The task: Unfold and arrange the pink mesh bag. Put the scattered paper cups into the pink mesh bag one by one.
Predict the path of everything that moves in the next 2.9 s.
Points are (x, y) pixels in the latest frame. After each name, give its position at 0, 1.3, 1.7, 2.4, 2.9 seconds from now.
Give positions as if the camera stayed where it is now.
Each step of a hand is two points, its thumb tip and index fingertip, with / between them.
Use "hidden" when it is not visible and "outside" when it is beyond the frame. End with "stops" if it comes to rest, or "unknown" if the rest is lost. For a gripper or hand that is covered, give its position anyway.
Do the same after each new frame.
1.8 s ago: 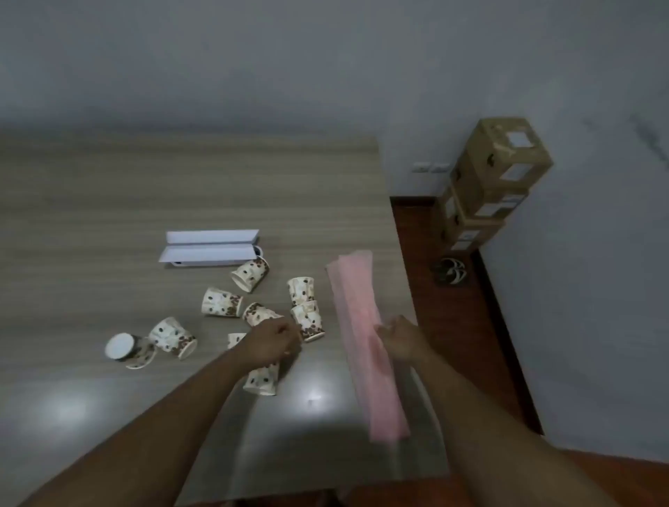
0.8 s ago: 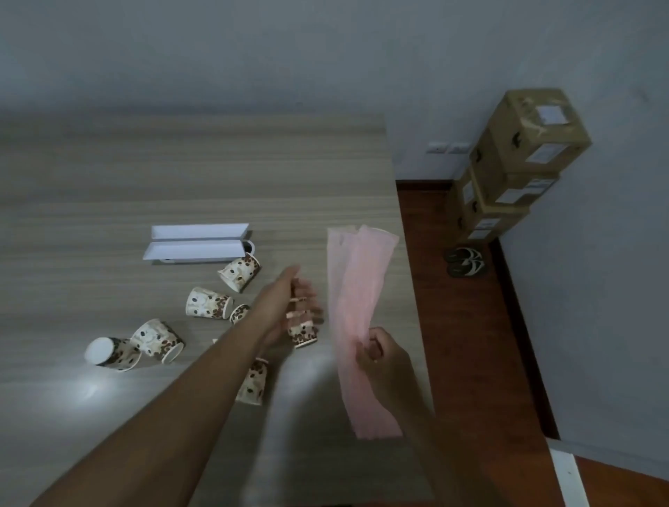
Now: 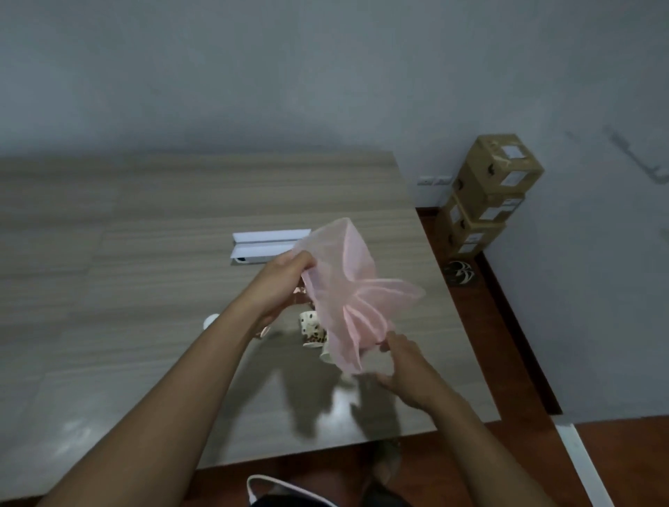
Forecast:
pink mesh bag: (350, 298) (171, 402) (194, 391) (239, 396) (258, 374)
patterned paper cup: (334, 345) (334, 345) (334, 345) (332, 345) (332, 328)
left hand: (313, 266)/(325, 266) (141, 339)/(140, 354) (104, 329)/(114, 327) (208, 340)/(216, 338) (203, 347)/(217, 345)
right hand: (373, 371)/(375, 347) (233, 336)/(240, 323) (268, 435)/(254, 376) (329, 334)/(355, 332) (327, 334)/(336, 336)

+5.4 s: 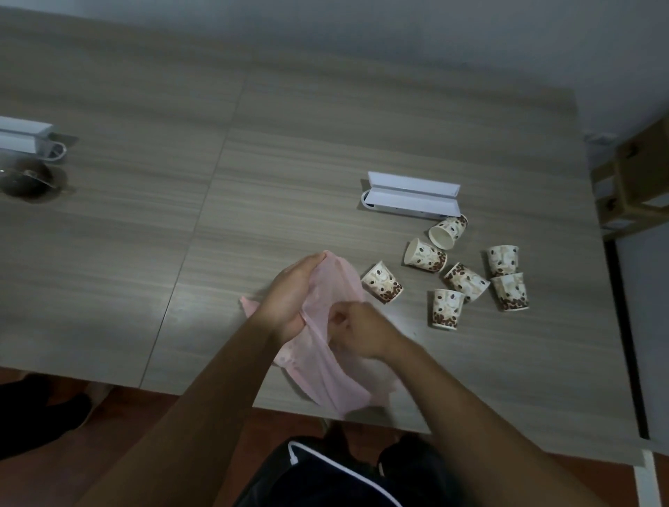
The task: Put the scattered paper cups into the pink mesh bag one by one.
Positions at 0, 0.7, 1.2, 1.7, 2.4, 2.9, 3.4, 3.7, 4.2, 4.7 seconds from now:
pink mesh bag: (329, 340) (341, 321) (335, 308) (348, 287) (384, 280) (375, 281) (399, 288) (409, 289) (418, 284) (401, 272)
patterned paper cup: (383, 282) (378, 285) (342, 286) (346, 287) hidden hidden hidden hidden hidden hidden
patterned paper cup: (446, 309) (446, 309) (446, 309) (446, 309) (445, 307) (387, 285) (380, 281) hidden hidden hidden
patterned paper cup: (466, 281) (466, 281) (466, 281) (466, 281) (466, 281) (466, 281) (466, 281) (466, 281) (459, 289) (438, 272)
left hand: (326, 253)/(333, 260) (329, 254)/(335, 256) (323, 235)/(333, 231) (336, 210)/(341, 206) (375, 226)/(378, 224) (374, 215)/(394, 228) (393, 212)/(418, 231) (405, 210)/(414, 226) (402, 208)/(428, 224) (392, 198)/(412, 213)
right hand: (333, 328)/(333, 330) (366, 291)/(387, 286) (335, 304)/(339, 297) (352, 299)/(352, 302) (431, 317)/(449, 329) (393, 306)/(399, 294) (367, 307)/(366, 301) (442, 289)/(442, 303) (460, 303)/(478, 301) (461, 289)/(436, 289)

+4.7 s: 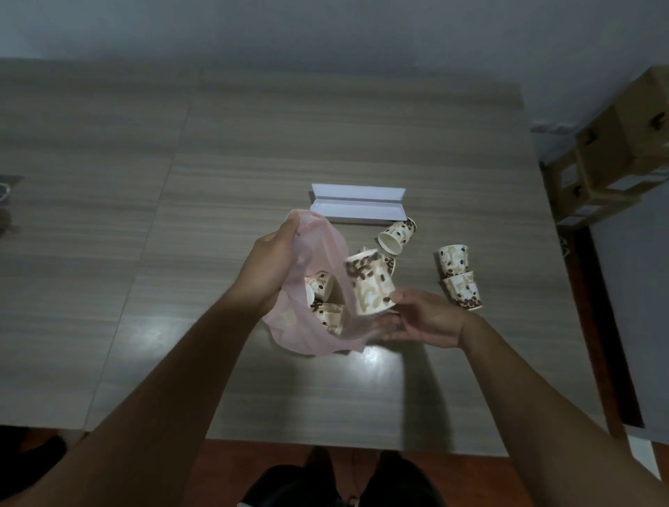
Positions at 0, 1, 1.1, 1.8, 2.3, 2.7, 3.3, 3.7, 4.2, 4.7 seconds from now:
pink mesh bag: (314, 287) (321, 278) (319, 276) (313, 281) (316, 275) (361, 280) (388, 289) (391, 296) (385, 290) (388, 291)
patterned paper cup: (386, 262) (386, 262) (386, 262) (374, 278) (336, 271) hidden hidden hidden hidden hidden
patterned paper cup: (463, 291) (463, 291) (463, 291) (463, 291) (463, 291) (463, 291) (463, 291) (458, 291) (425, 304) (371, 284)
left hand: (294, 212)/(319, 225) (287, 209)/(313, 224) (289, 208)/(313, 221) (283, 213)/(301, 226) (314, 196)/(333, 220) (356, 209)/(362, 245) (376, 210)/(389, 237) (366, 222)/(383, 242) (365, 215)/(386, 230) (381, 220)/(400, 248)
right hand: (384, 298)/(368, 299) (358, 242)/(349, 259) (383, 231)/(372, 245) (363, 289)/(381, 289) (329, 282)/(328, 277) unknown

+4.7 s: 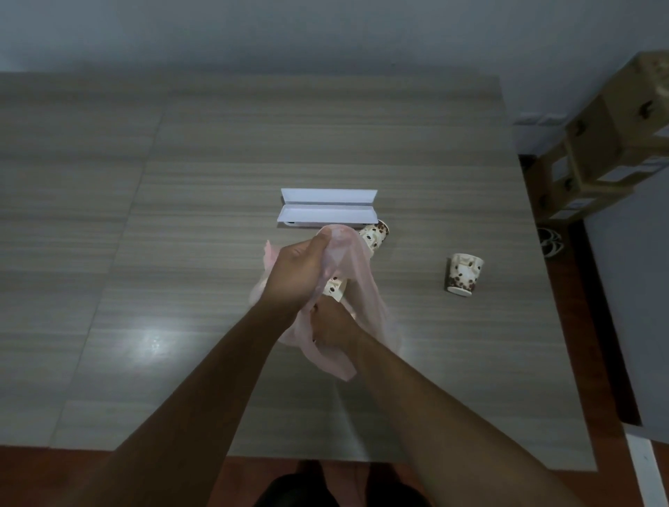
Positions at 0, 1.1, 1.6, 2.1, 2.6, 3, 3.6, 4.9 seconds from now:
pink mesh bag: (334, 303) (356, 298) (348, 293) (326, 293) (324, 285) (320, 281) (319, 288) (307, 292)
patterned paper cup: (464, 274) (458, 290) (340, 306) hidden hidden hidden hidden hidden
patterned paper cup: (373, 236) (373, 236) (373, 236) (373, 236) (369, 240) (372, 237) (378, 244) (345, 260)
left hand: (326, 228)/(347, 257) (332, 223)/(354, 244) (321, 221)/(341, 242) (298, 224)/(320, 249) (277, 216)/(295, 232) (273, 219)/(295, 248) (272, 229)/(290, 262) (265, 229)/(286, 248)
right hand: (311, 310)/(306, 316) (447, 298)/(469, 283) (327, 320)/(327, 297) (317, 316)/(311, 324) (371, 247)/(369, 249) (351, 263)/(350, 242) (380, 262)/(385, 254) (325, 267)/(345, 255)

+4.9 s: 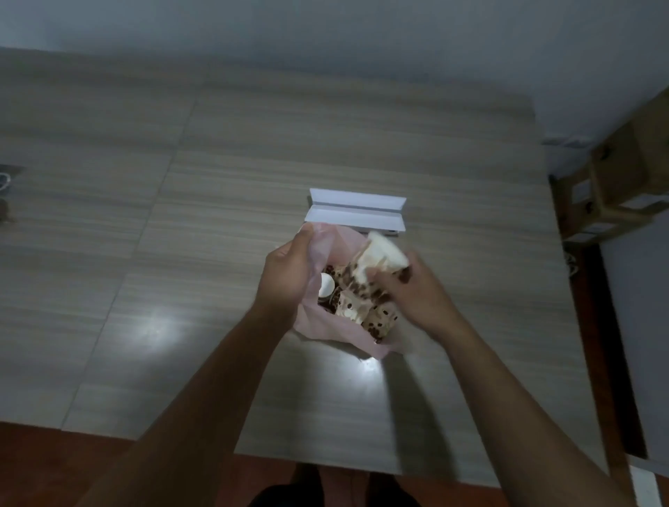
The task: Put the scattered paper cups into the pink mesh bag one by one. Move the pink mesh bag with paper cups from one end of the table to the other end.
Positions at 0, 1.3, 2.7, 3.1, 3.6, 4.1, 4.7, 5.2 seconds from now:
pink mesh bag: (345, 295) (250, 261) hidden hidden hidden hidden hidden hidden
left hand: (309, 228)/(328, 248) (124, 179)/(157, 197) unknown
right hand: (365, 272)/(382, 261) (360, 263)/(360, 280) unknown

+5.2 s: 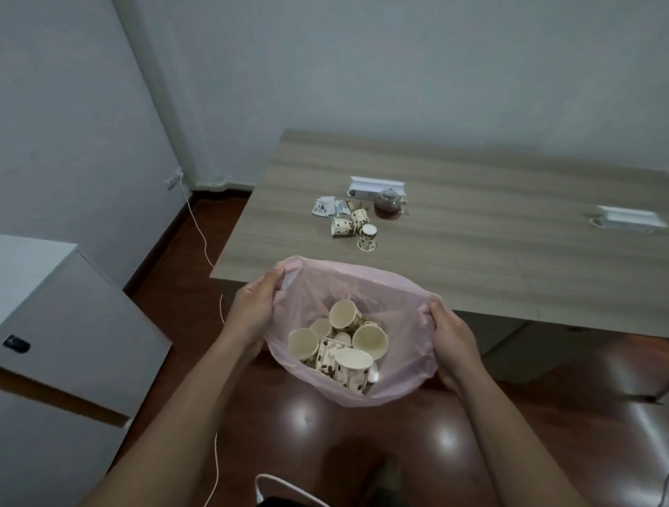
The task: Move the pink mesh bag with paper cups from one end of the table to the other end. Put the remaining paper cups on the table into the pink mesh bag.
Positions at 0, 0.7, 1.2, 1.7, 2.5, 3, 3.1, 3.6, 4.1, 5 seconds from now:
pink mesh bag: (351, 330) (329, 212) (301, 193) (292, 181) (303, 174) (306, 176) (306, 180) (297, 180) stops
patterned paper cup: (367, 237) (367, 237) (367, 237) (366, 238) (352, 196) (290, 214) (284, 216) hidden hidden hidden
patterned paper cup: (342, 227) (342, 227) (342, 227) (342, 227) (342, 227) (342, 227) (342, 227) (342, 227) (338, 234) (299, 181)
left hand: (282, 266)/(295, 282) (279, 174)/(287, 179) (263, 149)/(270, 155) (268, 142)/(276, 149) (288, 145)/(283, 151) (296, 147)/(298, 155) (293, 145)/(297, 158) (280, 139)/(281, 151) (273, 150)/(270, 155) (286, 140)/(288, 152)
right hand: (432, 303)/(415, 313) (374, 194)/(364, 205) (347, 200)/(345, 208) (359, 219)/(370, 218) (352, 164)/(341, 172) (288, 191)/(290, 207) (285, 199)/(293, 212) (324, 170)/(321, 176) (336, 236)/(339, 233) (297, 168)/(297, 176)

